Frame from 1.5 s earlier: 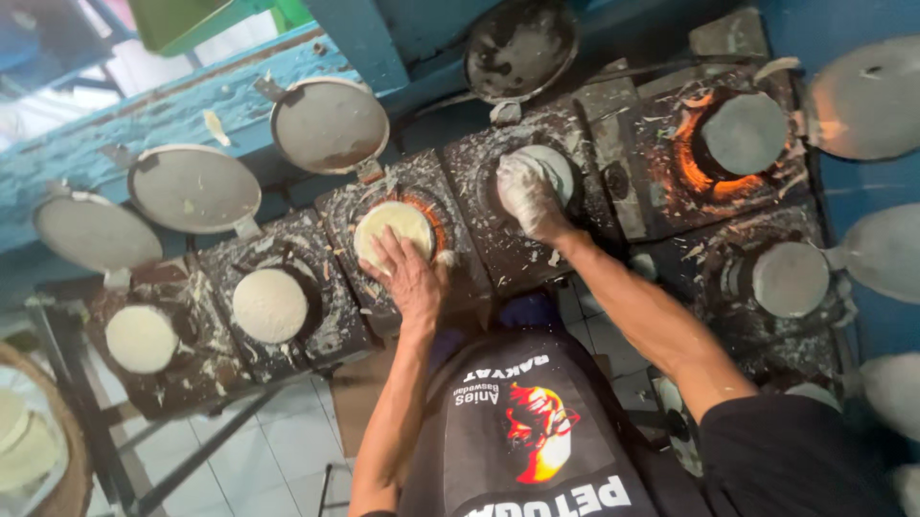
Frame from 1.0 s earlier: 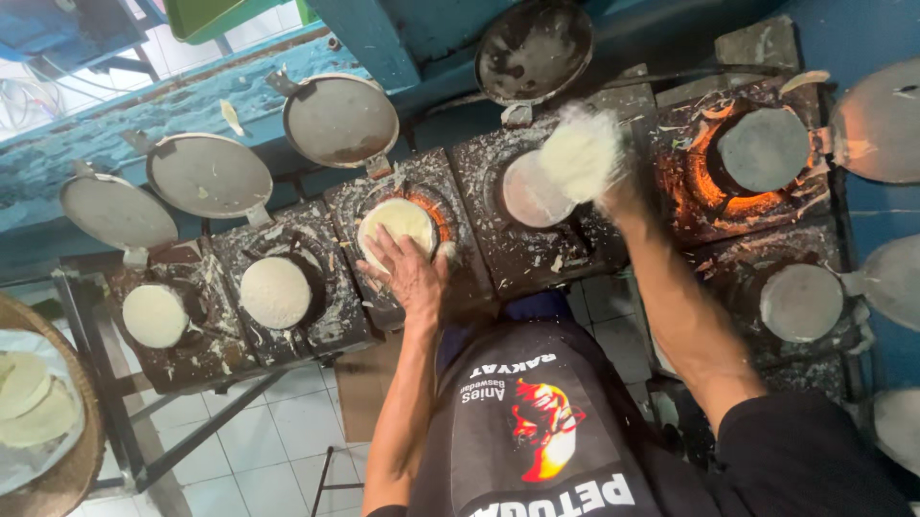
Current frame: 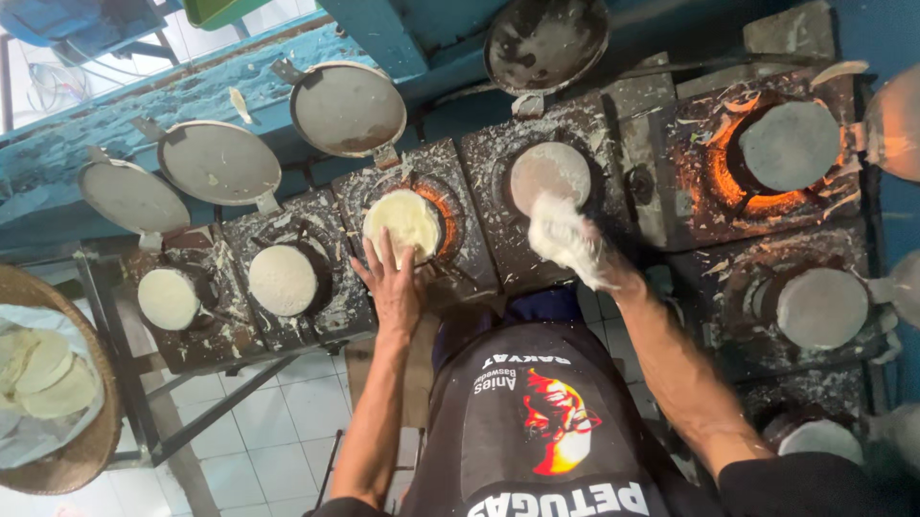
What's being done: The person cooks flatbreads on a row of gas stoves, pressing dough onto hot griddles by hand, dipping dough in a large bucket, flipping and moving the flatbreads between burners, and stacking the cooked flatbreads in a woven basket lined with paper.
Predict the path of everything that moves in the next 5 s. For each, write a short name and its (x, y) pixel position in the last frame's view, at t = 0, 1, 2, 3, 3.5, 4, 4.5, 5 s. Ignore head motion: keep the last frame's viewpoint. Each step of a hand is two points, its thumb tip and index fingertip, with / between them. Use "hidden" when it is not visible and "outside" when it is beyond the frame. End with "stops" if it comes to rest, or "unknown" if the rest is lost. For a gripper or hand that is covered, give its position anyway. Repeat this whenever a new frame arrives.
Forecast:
lump of wet white dough: (563, 238) (406, 207) (405, 219) (444, 210) (389, 303) (299, 248) (328, 246) (295, 276)
thin round flatbread: (401, 225) (289, 269) (293, 267) (290, 271) (222, 267) (160, 296) (163, 288) (160, 299)
left hand: (421, 270)/(413, 247) (300, 309)/(293, 293) (340, 286)/(310, 271) (338, 303)/(312, 275) (210, 262)/(215, 246) (193, 324)/(182, 310) (201, 306)/(189, 293) (210, 316)/(197, 300)
right hand: (581, 223)/(543, 201) (394, 230)/(383, 202) (384, 232)/(383, 191) (467, 183)/(450, 165) (405, 268)/(378, 276) (290, 271)/(287, 255) (321, 263)/(329, 252) (286, 296)/(271, 278)

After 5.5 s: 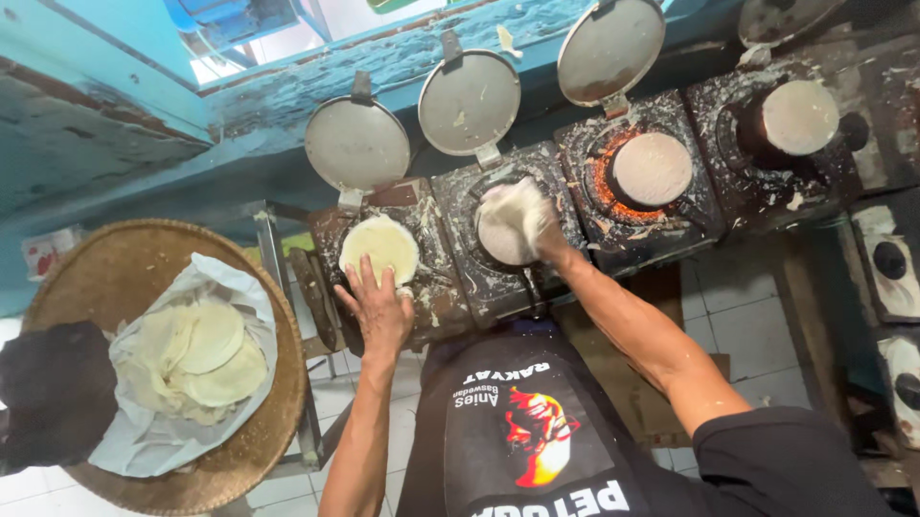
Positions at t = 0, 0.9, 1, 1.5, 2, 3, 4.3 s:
lump of wet white dough: (517, 213) (616, 193) (601, 217) (527, 289) (436, 290) (432, 316) (412, 243)
thin round flatbread: (378, 251) (378, 251) (378, 251) (291, 261) (53, 419) (166, 356) (166, 356)
left hand: (406, 299)/(390, 269) (396, 303)/(386, 275) (391, 290)/(389, 271) (281, 299)/(282, 278) (53, 456)/(54, 426) (196, 405)/(195, 412) (394, 319)/(377, 292)
right hand: (497, 227)/(496, 201) (638, 167)/(604, 159) (632, 174)/(591, 179) (544, 241)/(497, 247) (444, 249)/(407, 258) (430, 281)/(413, 271) (414, 264)/(418, 254)

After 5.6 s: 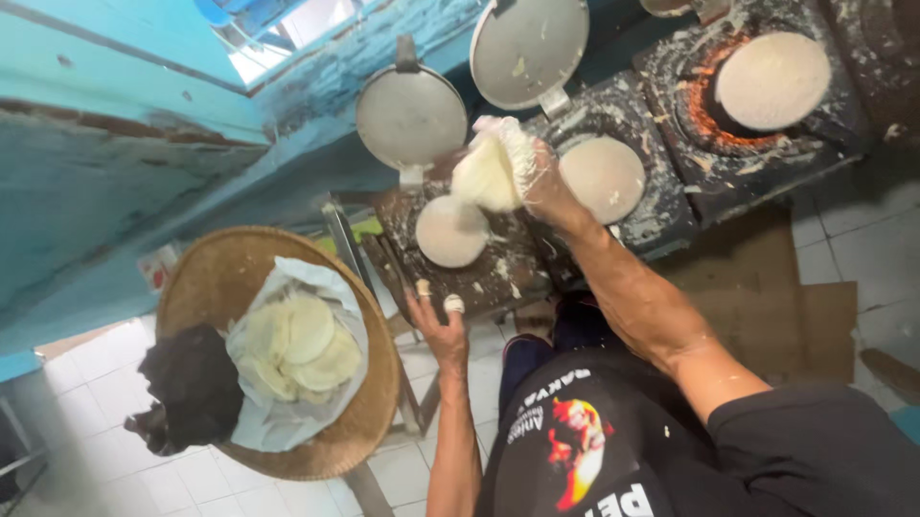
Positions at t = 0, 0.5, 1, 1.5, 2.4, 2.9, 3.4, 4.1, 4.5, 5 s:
lump of wet white dough: (493, 167) (824, 460) outside hidden hidden outside outside outside outside outside
left hand: (451, 309)/(423, 288) (647, 383)/(661, 363) outside outside outside outside outside outside outside outside
right hand: (498, 157)/(475, 138) (883, 438)/(820, 414) outside outside outside outside outside outside outside outside

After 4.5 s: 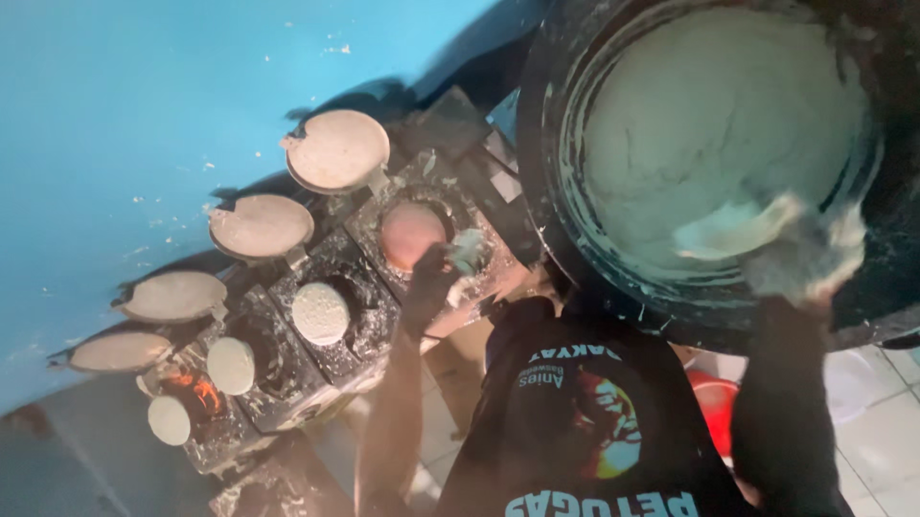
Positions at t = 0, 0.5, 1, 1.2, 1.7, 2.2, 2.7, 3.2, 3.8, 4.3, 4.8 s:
lump of wet white dough: (762, 237) (546, 207) (411, 231) (411, 229) (407, 249) (402, 245) (417, 217) (455, 154) (432, 301) (316, 290) (320, 313)
thin round flatbread: (463, 254) (320, 307) (320, 309) (320, 309) (320, 309) (319, 302) (321, 298) (319, 297) (289, 323) (234, 353) (243, 352)
left hand: (461, 266)/(455, 247) (305, 313)/(290, 306) (325, 323)/(294, 319) (363, 316)/(336, 306) (362, 311)/(338, 307) (343, 301)/(328, 303) (337, 291)/(322, 296) (346, 289)/(316, 291) (284, 328)/(278, 323) (244, 365)/(236, 355) (272, 387)/(254, 362)
right hand: (835, 212)/(785, 176) (516, 210)/(518, 192) (381, 251)/(393, 227) (387, 252)/(402, 229) (384, 277)/(392, 253) (377, 255)/(383, 233) (389, 229)/(402, 212) (418, 155)/(430, 144) (409, 279)/(408, 278) (300, 319)/(310, 305) (302, 327)/(311, 314)

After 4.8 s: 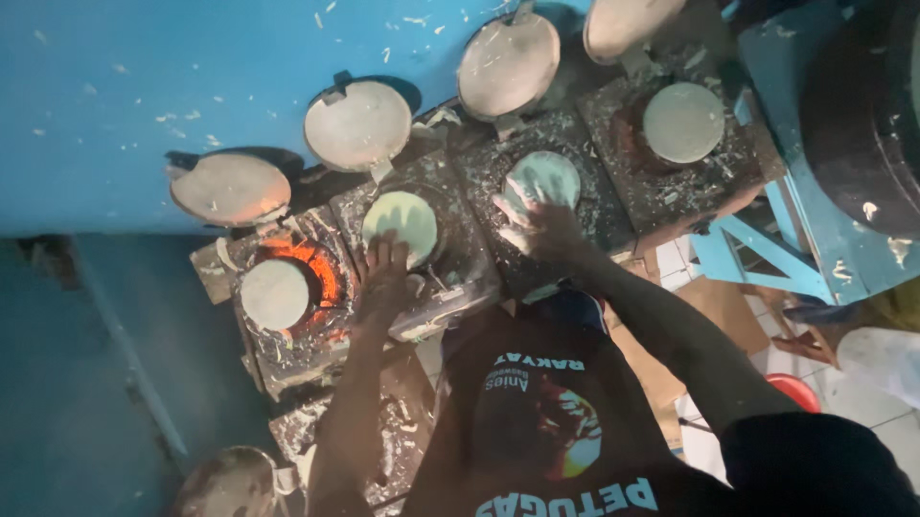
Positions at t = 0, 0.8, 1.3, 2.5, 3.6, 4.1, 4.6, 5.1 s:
lump of wet white dough: (535, 191) (536, 185) (553, 160) (576, 169) (388, 221) (398, 234) (401, 233) (433, 180)
thin round flatbread: (400, 228) (400, 228) (396, 224) (370, 230) (326, 472) (318, 473) stops
left hand: (413, 282)/(403, 245) (426, 255)/(394, 228) (418, 247)/(393, 233) (363, 253)/(345, 242) (375, 482)/(360, 468) (396, 481)/(357, 465) (359, 436)/(309, 423) (325, 292)/(261, 271)
right hand: (509, 204)/(514, 194) (515, 188)/(520, 182) (545, 154)/(545, 154) (591, 127)/(553, 158) (369, 242)/(384, 224) (378, 254)/(384, 238) (384, 226)/(389, 217) (421, 144)/(409, 166)

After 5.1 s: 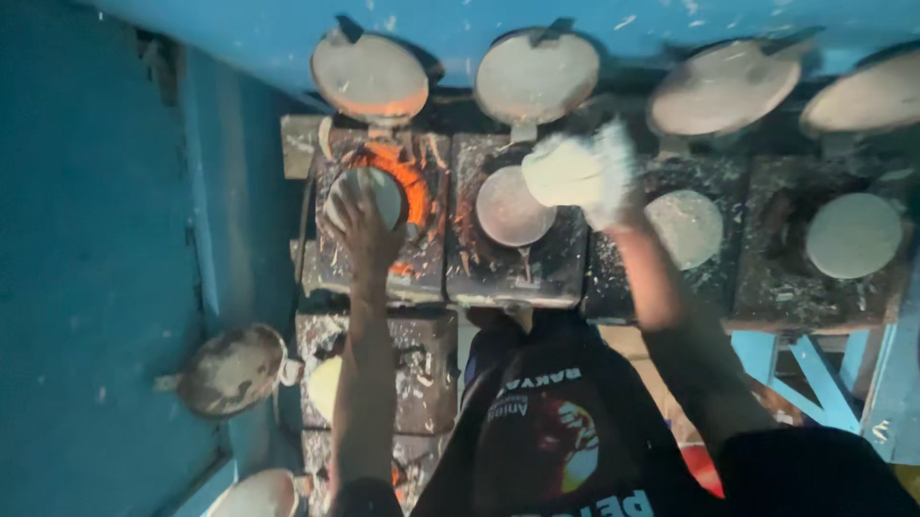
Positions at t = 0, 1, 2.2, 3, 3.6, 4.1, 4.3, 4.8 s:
lump of wet white dough: (579, 171) (573, 205) (556, 229) (558, 214) (501, 207) (347, 185) (357, 192) (354, 188)
thin round flatbread: (365, 200) (366, 204) (366, 209) (365, 202) (300, 280) (338, 385) (346, 381) (346, 378)
left hand: (409, 222)/(360, 174) (365, 216)/(362, 191) (375, 200)/(391, 183) (389, 204)/(351, 189) (289, 331)/(288, 309) (368, 400)/(355, 390) (383, 403)/(367, 391) (385, 390)/(361, 381)
right hand: (592, 131)/(560, 142) (592, 176)/(545, 179) (564, 213)/(538, 201) (572, 195)/(535, 199) (504, 162)/(467, 181) (327, 212)/(335, 195) (344, 225)/(353, 205) (341, 217)/(351, 199)

